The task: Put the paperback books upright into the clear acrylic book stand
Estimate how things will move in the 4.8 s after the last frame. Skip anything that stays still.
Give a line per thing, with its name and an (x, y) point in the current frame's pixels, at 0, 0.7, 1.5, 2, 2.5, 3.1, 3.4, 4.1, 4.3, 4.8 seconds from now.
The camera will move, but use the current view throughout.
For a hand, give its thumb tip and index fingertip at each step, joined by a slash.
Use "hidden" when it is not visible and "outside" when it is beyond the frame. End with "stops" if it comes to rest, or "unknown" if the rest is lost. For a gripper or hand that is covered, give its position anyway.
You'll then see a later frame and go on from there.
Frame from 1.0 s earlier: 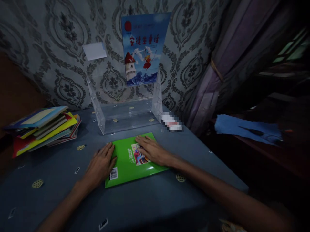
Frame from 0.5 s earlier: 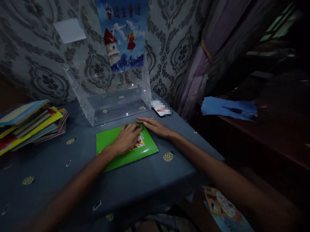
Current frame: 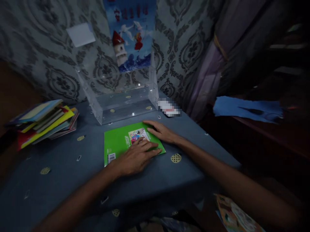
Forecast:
green Journey to the West paperback: (133, 144) (132, 142) (130, 143) (130, 141) (129, 125) (126, 123) (126, 122) (130, 117) (130, 116) (133, 120)
left hand: (152, 156)/(160, 150) (103, 138)/(109, 133) (125, 153)/(124, 141) (132, 157)/(138, 146) (113, 130)/(121, 127) (101, 120)/(104, 117) (109, 132)/(108, 123) (116, 125)/(117, 117) stops
right hand: (147, 129)/(141, 122) (106, 153)/(101, 149) (151, 157)/(142, 143) (153, 153)/(146, 138) (140, 127)/(140, 111) (139, 119)/(133, 113) (138, 122)/(130, 116) (140, 116)/(139, 117) (140, 116)/(138, 117) (143, 116)/(140, 118)

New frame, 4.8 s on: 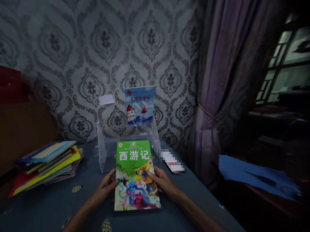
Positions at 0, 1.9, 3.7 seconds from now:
green Journey to the West paperback: (136, 173) (136, 170) (140, 116)
left hand: (119, 179)/(119, 166) (133, 101)/(131, 101) (132, 121)/(130, 115)
right hand: (146, 172)/(143, 171) (152, 175)/(144, 172) (151, 116)/(151, 115)

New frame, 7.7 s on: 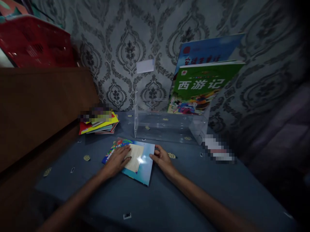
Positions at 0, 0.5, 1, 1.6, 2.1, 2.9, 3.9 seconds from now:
blue paperback with cartoon carp cover: (132, 159) (155, 163) (150, 184) (144, 183) (140, 187) (140, 178) (141, 179)
left hand: (129, 157)/(131, 149) (137, 149)/(138, 144) (148, 153)/(155, 150) (161, 156)/(167, 152) (167, 164)/(165, 163) (168, 174)/(168, 170) (168, 172)/(169, 174)
right hand: (148, 154)/(150, 147) (174, 157)/(176, 153) (177, 178)/(177, 186) (164, 182)/(158, 173) (159, 194)/(155, 194) (184, 162)/(178, 156) (179, 167)/(172, 161)

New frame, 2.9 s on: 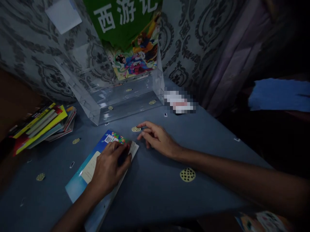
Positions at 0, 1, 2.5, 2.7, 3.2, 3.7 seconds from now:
right hand: (142, 133)/(136, 129) (138, 141)/(131, 137) (138, 142)/(129, 139) (140, 139)/(132, 137) (139, 142)/(129, 139) (139, 142)/(132, 138)

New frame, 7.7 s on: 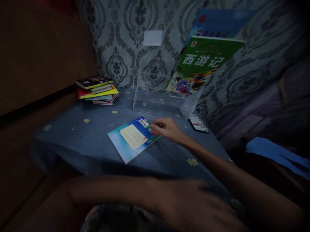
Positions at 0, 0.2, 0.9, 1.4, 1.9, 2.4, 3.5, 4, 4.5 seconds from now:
blue paperback with cartoon carp cover: (135, 137) (136, 138) (153, 148) (153, 148) (154, 147) (157, 147) (155, 137) (148, 139) (145, 137)
left hand: (191, 195)/(201, 197) (135, 133)/(139, 132) (146, 133)/(147, 127) (148, 133)/(151, 127) (145, 169)/(162, 159) (149, 167)/(161, 159) (158, 111)/(151, 114) (166, 129)/(160, 126) (164, 131)/(159, 133)
right hand: (152, 124)/(152, 128) (152, 138)/(148, 133) (164, 135)/(162, 127) (168, 132)/(166, 126) (169, 133)/(165, 127) (175, 167)/(169, 147) (171, 141)/(170, 148) (157, 152)/(156, 151) (173, 141)/(175, 144)

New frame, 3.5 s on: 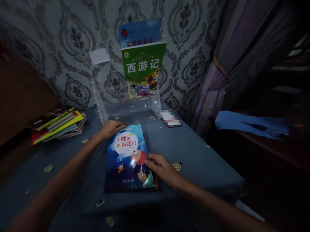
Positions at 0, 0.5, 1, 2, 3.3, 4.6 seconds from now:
blue paperback with cartoon carp cover: (129, 158) (122, 163) (118, 163) (120, 161) (115, 161) (118, 161)
left hand: (126, 125)/(122, 131) (139, 141)/(134, 139) (137, 145)/(134, 149) (133, 147)/(129, 146) (112, 138)/(116, 132) unknown
right hand: (141, 160)/(145, 166) (132, 178)/(131, 176) (145, 156)/(148, 160) (149, 142)/(141, 137) (133, 138)/(129, 134) (127, 153)/(127, 144)

